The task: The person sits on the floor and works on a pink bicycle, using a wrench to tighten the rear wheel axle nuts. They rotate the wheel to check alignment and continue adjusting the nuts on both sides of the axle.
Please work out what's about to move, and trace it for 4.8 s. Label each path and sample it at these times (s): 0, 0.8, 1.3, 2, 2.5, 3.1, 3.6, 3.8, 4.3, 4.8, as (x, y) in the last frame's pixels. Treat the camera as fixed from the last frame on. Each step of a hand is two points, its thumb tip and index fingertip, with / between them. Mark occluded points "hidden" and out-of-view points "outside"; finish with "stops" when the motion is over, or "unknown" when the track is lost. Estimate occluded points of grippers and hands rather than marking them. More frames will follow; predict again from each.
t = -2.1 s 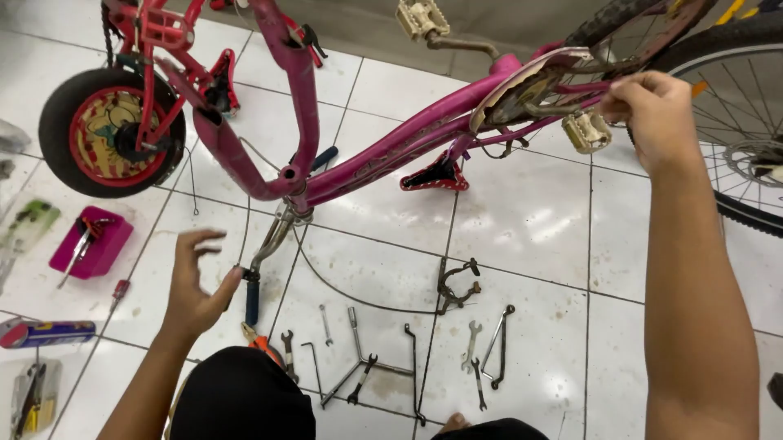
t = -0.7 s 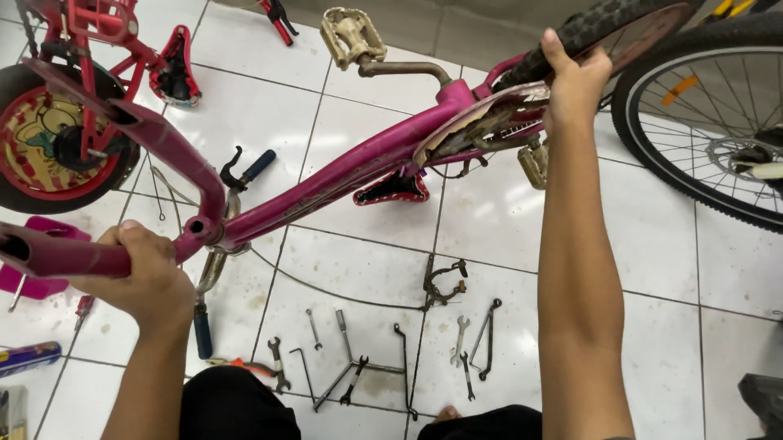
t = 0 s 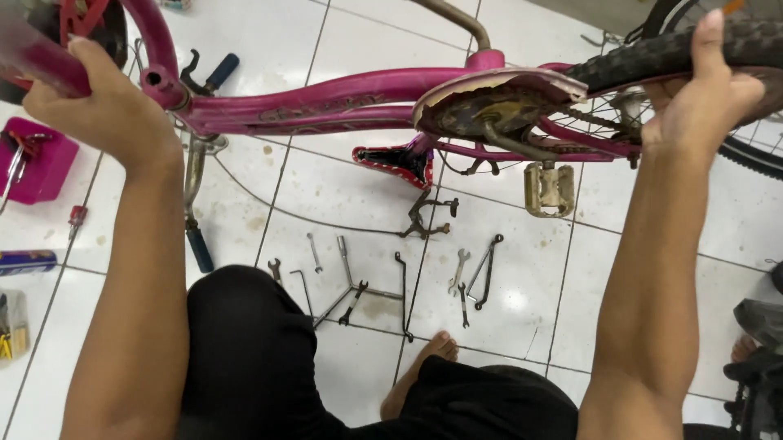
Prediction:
pink bicycle: (422, 104) (435, 110) (446, 114) (449, 113) (435, 109) (439, 109) (442, 98) (454, 88) (481, 83) (506, 104)
left hand: (80, 45)/(75, 58) (336, 102)/(307, 42) (406, 78)/(391, 106) (396, 64)/(387, 100) (308, 73)/(320, 104) (331, 68)/(336, 77) (363, 51)/(353, 72) (382, 23)/(381, 41) outside/(447, 22) (504, 54)/(389, 38)
right hand: (718, 16)/(724, 55) (609, 88)/(619, 92) (774, 80)/outside (743, 98)/(737, 87) (589, 110)/(598, 56) (532, 134)/(523, 95) (522, 119)/(551, 127) (521, 115)/(530, 113) (511, 73)/(523, 91) (725, 250)/outside

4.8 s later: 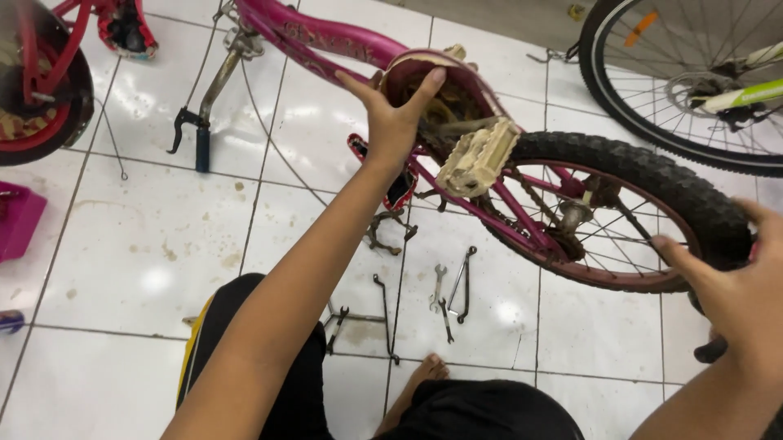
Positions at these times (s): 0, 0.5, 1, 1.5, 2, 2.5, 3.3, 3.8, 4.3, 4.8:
pink bicycle: (453, 122) (471, 130) (476, 139) (472, 150) (455, 165) (439, 190) (486, 170) (487, 248) (477, 236) (473, 237)
left hand: (437, 79)/(338, 72) (443, 56)/(373, 41) (455, 46)/(395, 30) (440, 22)/(460, 55) (435, 41)/(450, 69) (424, 60)/(432, 105) (393, 170)/(397, 147) (361, 271)/(361, 249) (307, 314)/(272, 278) (294, 305)/(272, 275)
right hand: (663, 236)/(736, 199) (668, 274)/(698, 290) (643, 315)/(666, 331) (596, 349)/(627, 359) (545, 375)/(570, 387) (500, 374)/(529, 390) (541, 357)/(581, 313) (558, 371)/(582, 358) (549, 344)/(575, 343) (567, 354)/(574, 337)

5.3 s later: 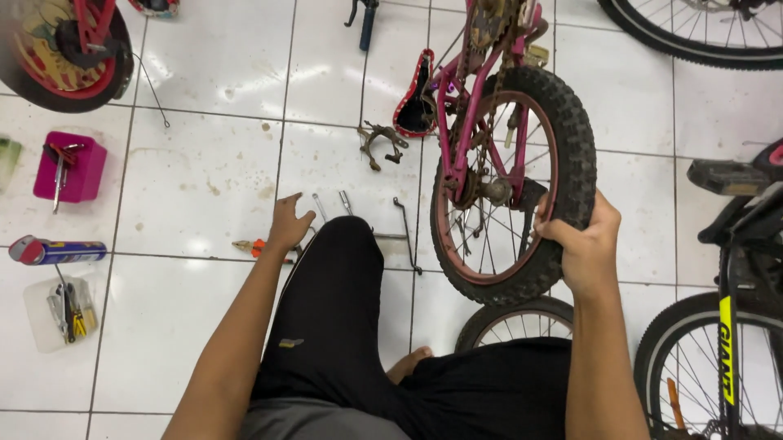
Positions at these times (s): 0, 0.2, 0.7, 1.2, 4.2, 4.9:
pink bicycle: (480, 104) (483, 98) (473, 113) (470, 114) (510, 163) (480, 128)
left hand: (313, 217)/(296, 198) (306, 254)/(278, 225) (308, 257)/(277, 226) (310, 256)/(277, 227) (304, 25)/(299, 18) (325, 43)/(313, 17)
right hand: (533, 228)/(544, 210) (535, 218)/(543, 204) (526, 212)/(529, 199) (529, 207)/(530, 196) unknown

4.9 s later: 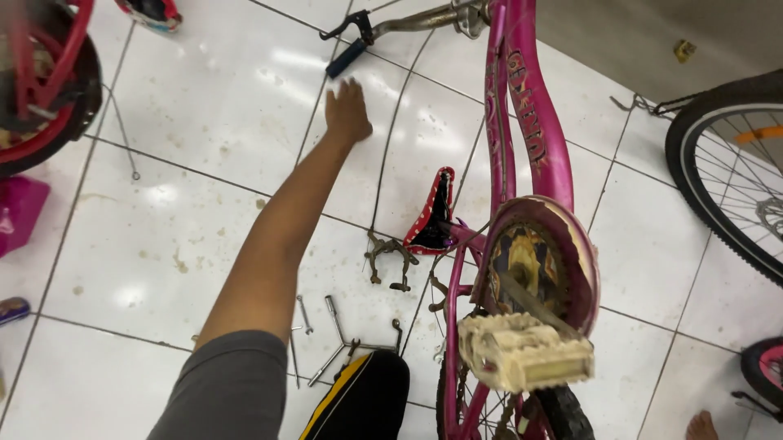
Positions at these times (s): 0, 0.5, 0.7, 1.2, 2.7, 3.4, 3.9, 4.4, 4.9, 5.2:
pink bicycle: (515, 252) (507, 256) (508, 315) (528, 349) outside stops
long dark offset ring wrench: (399, 340) (399, 340) (399, 340) (399, 340) (399, 340) (399, 340) (399, 340) (399, 340) (406, 351) (409, 358)
left hand: (364, 119)/(358, 82) (426, 402)/(416, 335) (530, 401)/(481, 285) (616, 391)/(591, 342) (184, 386)/(173, 363) (160, 402)/(134, 380) (164, 402)/(137, 381) (156, 424)/(130, 394) (158, 426)/(118, 403) (161, 417)/(124, 400)

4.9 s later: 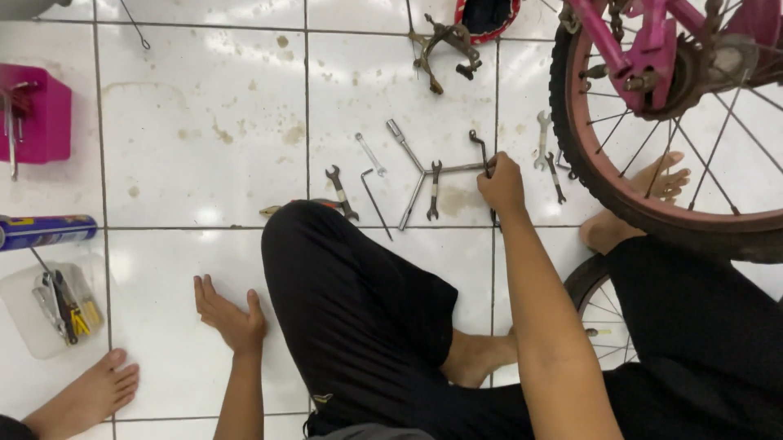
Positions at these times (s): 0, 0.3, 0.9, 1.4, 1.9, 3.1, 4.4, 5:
pink bicycle: (661, 67) (661, 67) (661, 67) (661, 67) (661, 67) (661, 67) (661, 67) (715, 11)
long dark offset ring wrench: (488, 175) (497, 176) (520, 182) (567, 188) (588, 186) (584, 186) (613, 204) (640, 204)
left hand: (254, 290)/(207, 277) (255, 289)/(212, 275) (506, 119)/(499, 95) (563, 122)/(558, 95) (601, 167)/(598, 125) (617, 190)/(610, 129) (636, 176)/(617, 117) (667, 178)/(645, 106)
right hand: (485, 176)/(490, 166) (494, 172)/(498, 165) (520, 165)/(499, 152) (576, 245)/(555, 227) (582, 261)/(555, 239) (561, 258)/(544, 234) outside outside

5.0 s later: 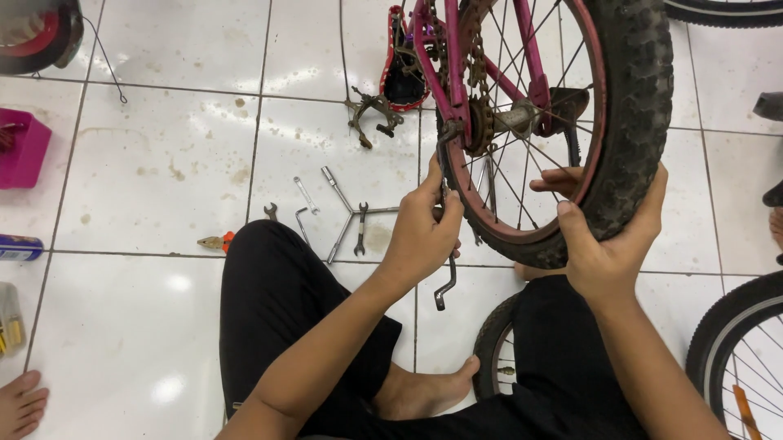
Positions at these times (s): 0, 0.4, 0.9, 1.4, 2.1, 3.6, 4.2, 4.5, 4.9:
pink bicycle: (495, 86) (497, 87) (496, 88) (493, 85) (493, 83) (498, 83) (555, 107) (504, 77) (499, 68)
long dark offset ring wrench: (447, 216) (454, 215) (465, 215) (470, 210) (466, 208) (471, 210) (458, 102) (453, 56) (441, 77)
left hand: (454, 193)/(446, 145) (463, 188)/(474, 152) (489, 202)/(443, 151) (518, 252)/(500, 217) (504, 229)/(493, 225) (565, 315)/(547, 288) (616, 7)/(569, 68) outside (434, 58)/(460, 32)
right hand: (563, 194)/(604, 161) (565, 194)/(607, 159) (567, 200)/(602, 168) (562, 196)/(579, 182) (559, 193)/(576, 191) (567, 190)/(572, 194) (569, 191)/(580, 191) stops

